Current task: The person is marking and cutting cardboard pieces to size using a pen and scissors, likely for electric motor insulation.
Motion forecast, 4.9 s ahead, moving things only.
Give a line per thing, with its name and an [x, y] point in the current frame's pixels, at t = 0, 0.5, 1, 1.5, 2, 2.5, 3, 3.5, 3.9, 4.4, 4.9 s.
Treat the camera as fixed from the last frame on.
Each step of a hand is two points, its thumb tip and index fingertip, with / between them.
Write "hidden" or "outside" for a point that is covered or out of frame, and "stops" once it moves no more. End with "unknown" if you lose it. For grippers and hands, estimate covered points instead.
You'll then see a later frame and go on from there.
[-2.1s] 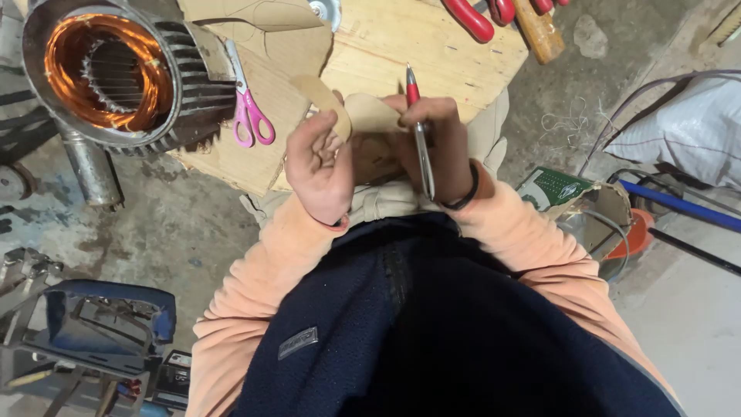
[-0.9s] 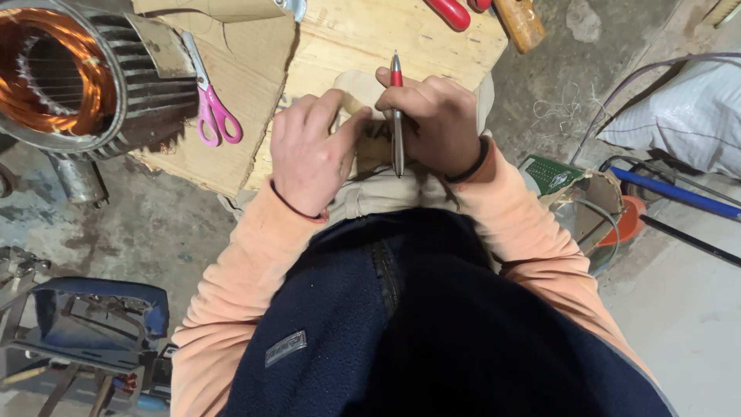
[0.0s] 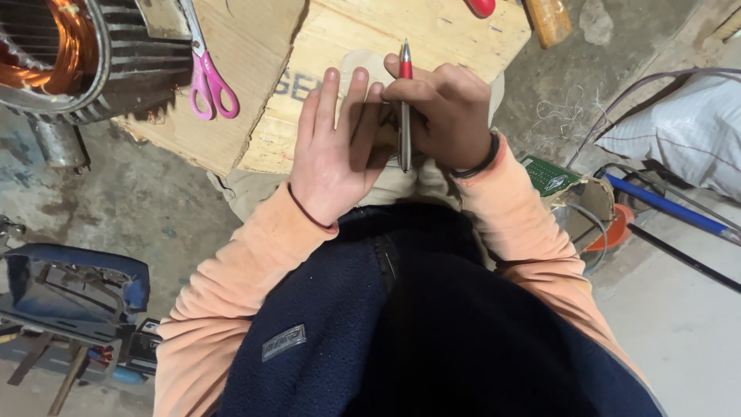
red and silver pen: [405, 107] [401, 103] [463, 79] [440, 101] [421, 104] [419, 103] [419, 104] [459, 48] [376, 25] stops
left hand: [383, 144]/[375, 87] [390, 169]/[380, 102] [384, 166]/[379, 91] [379, 167]/[370, 104] [368, 168]/[368, 99] [369, 168]/[367, 101] [370, 166]/[370, 100] [368, 141]/[370, 102] [379, 151]/[376, 98] [381, 142]/[369, 93] [375, 150]/[371, 92]
right hand: [389, 97]/[390, 85] [403, 102]/[392, 88] [444, 77]/[441, 61] [415, 88]/[417, 84] [405, 106]/[404, 88] [405, 109]/[403, 88] [408, 106]/[403, 88] [410, 62]/[404, 57] [340, 53]/[341, 60] [342, 59]/[348, 61] [346, 51]/[349, 56]

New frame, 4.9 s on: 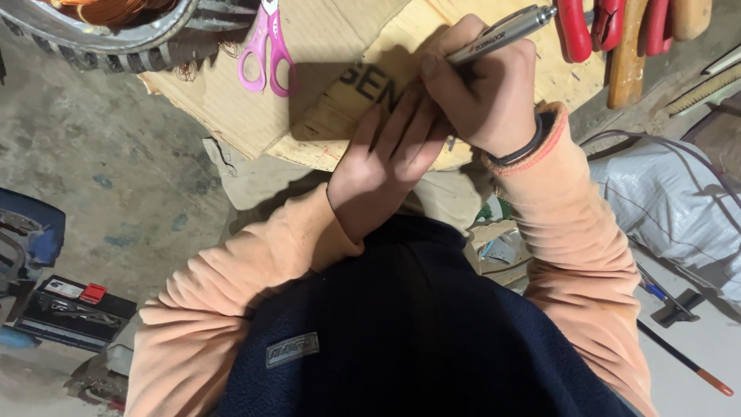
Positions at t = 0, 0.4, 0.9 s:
red and silver pen: [484, 44] [515, 69] [519, 106]
right hand: [436, 57]/[437, 63] [465, 63]/[463, 80] [471, 92]/[475, 96]

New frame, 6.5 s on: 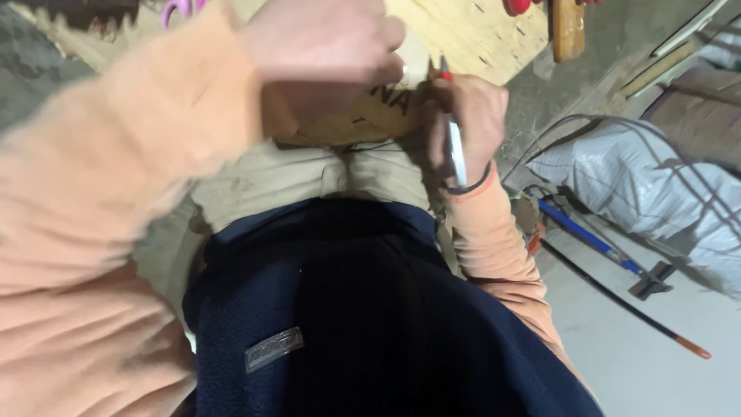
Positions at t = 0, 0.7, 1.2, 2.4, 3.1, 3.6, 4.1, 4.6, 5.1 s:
red and silver pen: [452, 122] [430, 115] [432, 126] [493, 127] [453, 131] [456, 130] [515, 51] [466, 14] [458, 24]
wide rounded cardboard piece: [410, 60] [381, 33] [389, 46] [399, 51] [392, 50] [393, 51] [401, 50] [382, 43] [379, 43]
left hand: [371, 67]/[382, 41] [391, 126]/[406, 77] [360, 139]/[391, 84] [400, 148]/[416, 87] [384, 153]/[415, 89] [384, 155]/[415, 92] [385, 154]/[424, 92] [383, 147]/[419, 88] [384, 135]/[416, 86]
right hand: [435, 98]/[442, 79] [413, 98]/[427, 78] [415, 109]/[427, 87] [471, 105]/[484, 87] [430, 94]/[440, 90] [436, 100]/[441, 95] [469, 35]/[458, 24] [422, 21]/[429, 29] [411, 29]/[422, 35]

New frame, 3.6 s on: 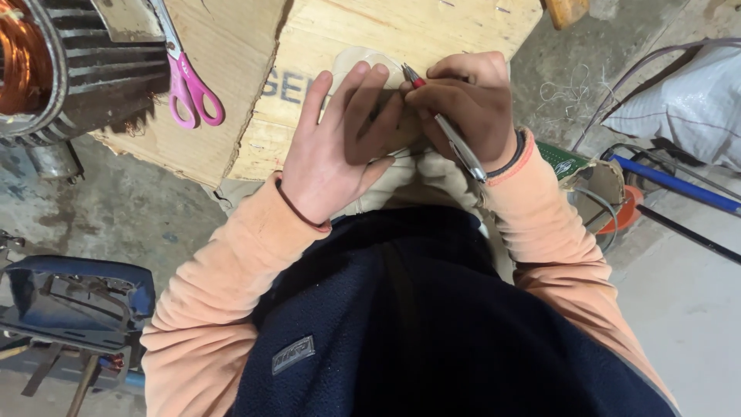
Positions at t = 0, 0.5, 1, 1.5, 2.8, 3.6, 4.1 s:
red and silver pen: [445, 123] [469, 28] [411, 8] [409, 20] [452, 36] [462, 79] [475, 69]
wide rounded cardboard piece: [365, 65] [368, 62] [348, 63] [346, 63] [355, 63] [364, 59] [363, 61]
left hand: [388, 163]/[393, 97] [386, 163]/[400, 96] [381, 157]/[391, 94] [379, 145]/[390, 92] [380, 159]/[387, 93] [381, 164]/[388, 88] [383, 167]/[387, 94]
right hand: [418, 98]/[415, 94] [409, 33]/[398, 24] [368, 33]/[378, 37] [363, 43]/[377, 44] [397, 44]/[417, 54] [414, 75]/[431, 83] [426, 65]/[441, 77]

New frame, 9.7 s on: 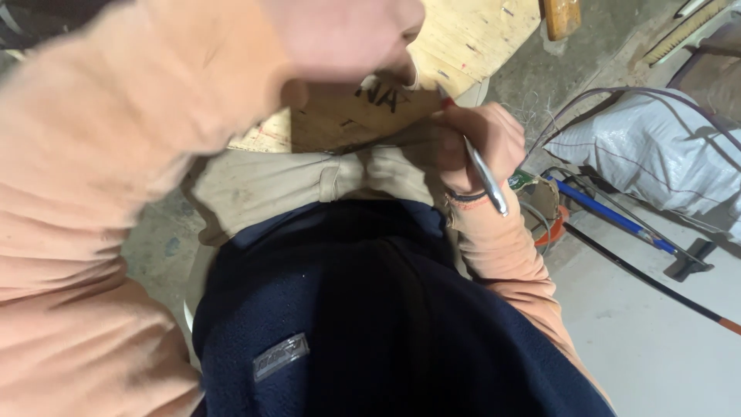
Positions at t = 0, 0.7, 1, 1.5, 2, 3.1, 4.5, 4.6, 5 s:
red and silver pen: [474, 153] [453, 166] [462, 130] [394, 165] hidden [453, 29] stops
narrow curved cardboard template: hidden [414, 78] [414, 81] [375, 132] [388, 148] hidden outside outside outside
wide rounded cardboard piece: [401, 67] [416, 62] [420, 69] [372, 125] [355, 142] [352, 148] hidden hidden hidden
left hand: [398, 66]/[383, 66] [312, 133]/[324, 101] [380, 100]/[401, 53] [342, 125]/[337, 93] [362, 173]/[361, 93] [321, 159]/[334, 144] [330, 158]/[336, 140] [332, 155]/[338, 141] [321, 153]/[345, 148]
right hand: [441, 124]/[444, 111] [430, 134]/[445, 130] [426, 116]/[462, 99] [391, 167]/[384, 168] [392, 174]/[376, 183] [368, 148]/[358, 108] outside outside outside

